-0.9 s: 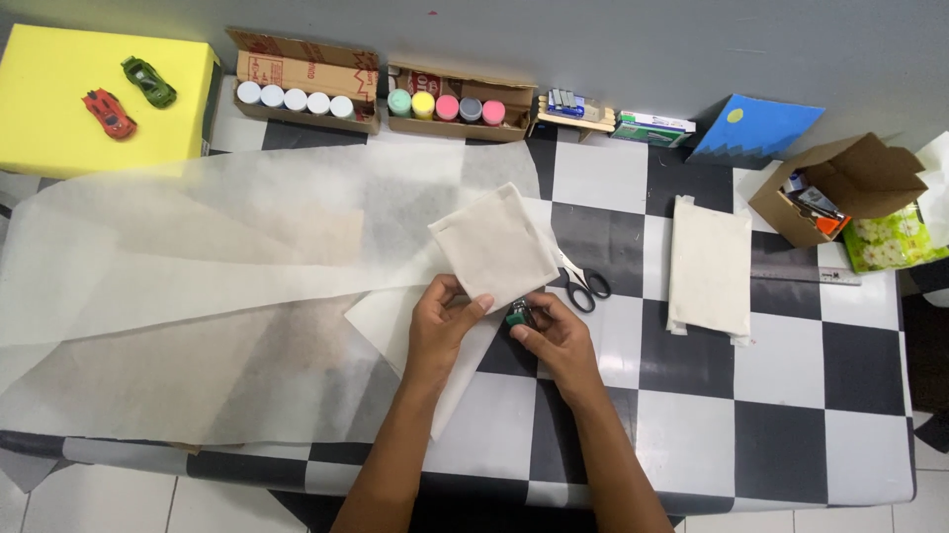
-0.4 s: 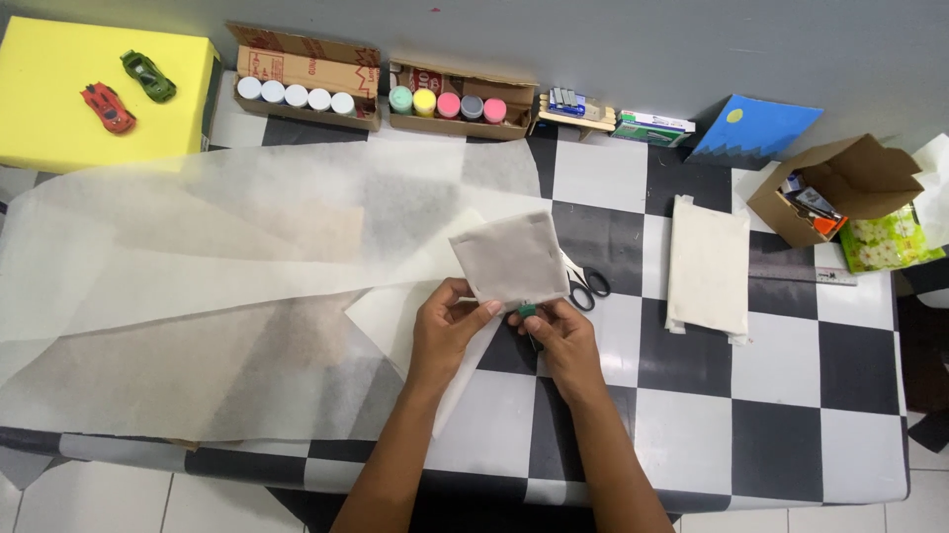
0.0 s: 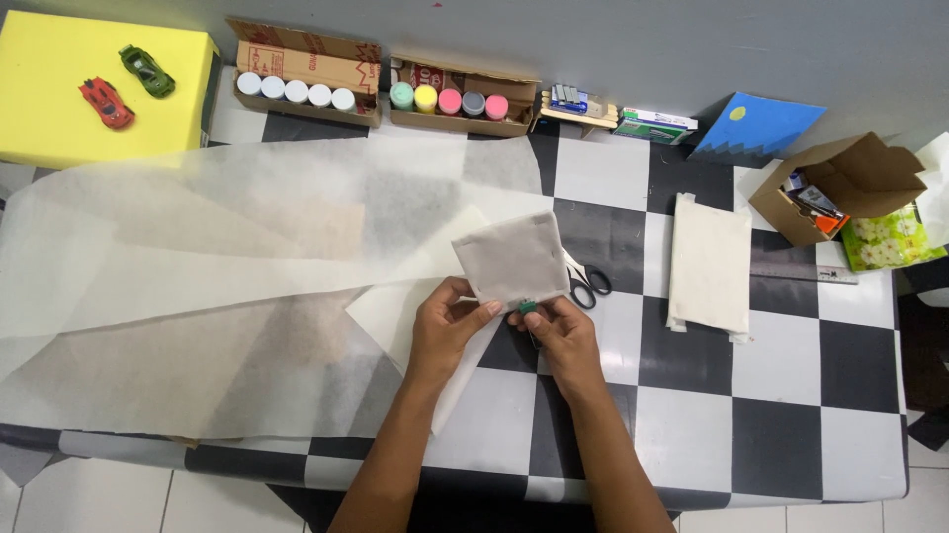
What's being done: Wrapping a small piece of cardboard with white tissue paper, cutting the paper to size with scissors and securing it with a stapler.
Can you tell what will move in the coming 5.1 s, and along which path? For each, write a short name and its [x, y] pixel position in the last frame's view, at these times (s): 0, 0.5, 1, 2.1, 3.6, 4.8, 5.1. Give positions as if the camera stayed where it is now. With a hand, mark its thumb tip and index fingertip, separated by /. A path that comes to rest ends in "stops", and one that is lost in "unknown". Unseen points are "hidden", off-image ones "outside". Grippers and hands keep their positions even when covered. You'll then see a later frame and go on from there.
small green stapler: [528, 311] [515, 307] [516, 305] [578, 302] [525, 310] [517, 307] [515, 309]
left hand: [501, 304]/[488, 291] [524, 316]/[502, 293] [522, 311]/[507, 307] [544, 332]/[509, 286] [506, 298]/[491, 277] stops
right hand: [525, 314]/[520, 298] [511, 310]/[506, 294] [517, 311]/[512, 304] [545, 291]/[565, 281] [526, 314]/[524, 299] [520, 314]/[523, 296] [516, 314]/[519, 298]

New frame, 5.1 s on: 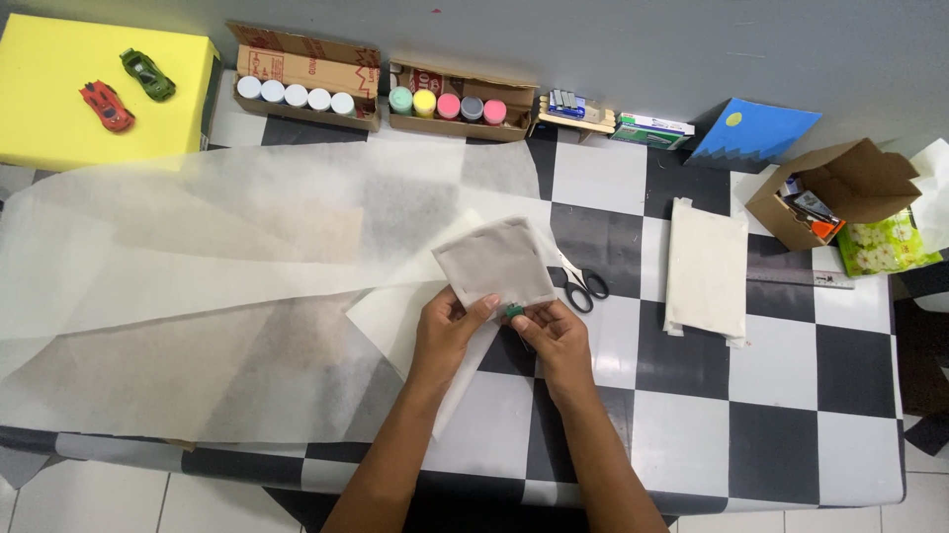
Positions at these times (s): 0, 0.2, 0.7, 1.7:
small green stapler: [513, 312] [511, 310] [528, 307] [561, 302]
left hand: [504, 295]/[491, 287] [530, 319]/[501, 296] [520, 311]/[497, 303] [496, 286]/[497, 282]
right hand: [514, 318]/[516, 302] [509, 318]/[512, 303] [512, 315]/[513, 311] [530, 302]/[538, 291]

